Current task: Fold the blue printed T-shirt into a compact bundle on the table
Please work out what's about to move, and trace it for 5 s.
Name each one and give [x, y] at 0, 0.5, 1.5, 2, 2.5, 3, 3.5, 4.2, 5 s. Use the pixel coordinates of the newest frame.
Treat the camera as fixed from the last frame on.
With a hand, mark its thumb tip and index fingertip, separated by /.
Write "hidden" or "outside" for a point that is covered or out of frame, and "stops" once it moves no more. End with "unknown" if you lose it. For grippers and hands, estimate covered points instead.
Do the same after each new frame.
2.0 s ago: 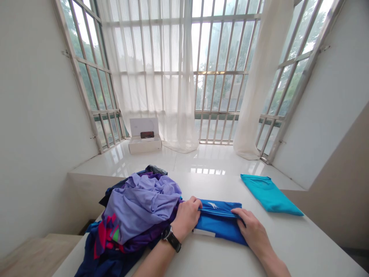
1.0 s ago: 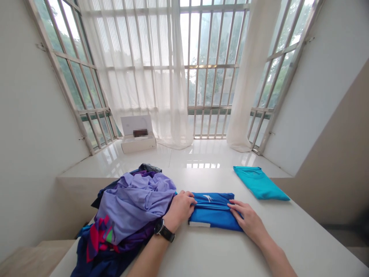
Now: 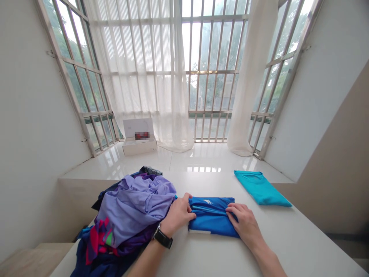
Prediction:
left hand: [194, 217]/[194, 200] [204, 223]/[203, 216] [203, 224]/[206, 218] [201, 220]/[204, 216] [202, 222]/[204, 217] [202, 213]/[204, 211] [197, 208]/[199, 207] [195, 203]/[195, 208] [194, 205]/[194, 208]
right hand: [228, 212]/[226, 213] [228, 210]/[225, 214] [211, 223]/[206, 219] [213, 216]/[217, 217] [217, 213]/[221, 219] [217, 209]/[221, 214] [220, 207]/[223, 213] [223, 205]/[224, 210] [225, 208]/[225, 211]

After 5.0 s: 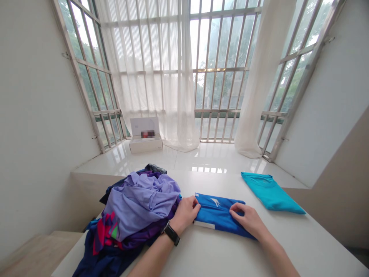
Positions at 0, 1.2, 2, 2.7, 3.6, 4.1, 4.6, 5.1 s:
left hand: [198, 205]/[198, 208] [227, 213]/[221, 198] [217, 212]/[210, 197] [219, 208]/[212, 194] [213, 207]/[207, 194] [212, 208]/[206, 194] [214, 210]/[217, 210] [215, 210]/[217, 211]
right hand: [230, 210]/[230, 213] [236, 211]/[237, 214] [225, 211]/[224, 201] [225, 208]/[228, 199] [231, 208]/[231, 199] [237, 203]/[235, 194] [232, 208]/[228, 203] [229, 210]/[232, 216]

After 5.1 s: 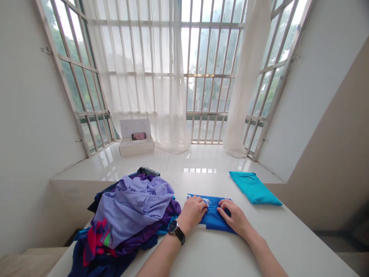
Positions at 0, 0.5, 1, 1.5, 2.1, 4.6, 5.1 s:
blue printed T-shirt: [212, 213] [213, 213] [212, 213] [210, 213] [212, 213] [208, 234] [214, 227]
left hand: [207, 208]/[209, 209] [205, 207]/[207, 210] [200, 207]/[202, 209] [191, 205]/[193, 207] [211, 214]/[207, 199] [190, 213]/[203, 211] unknown
right hand: [219, 207]/[222, 213] [222, 206]/[229, 213] [219, 206]/[217, 203] unknown

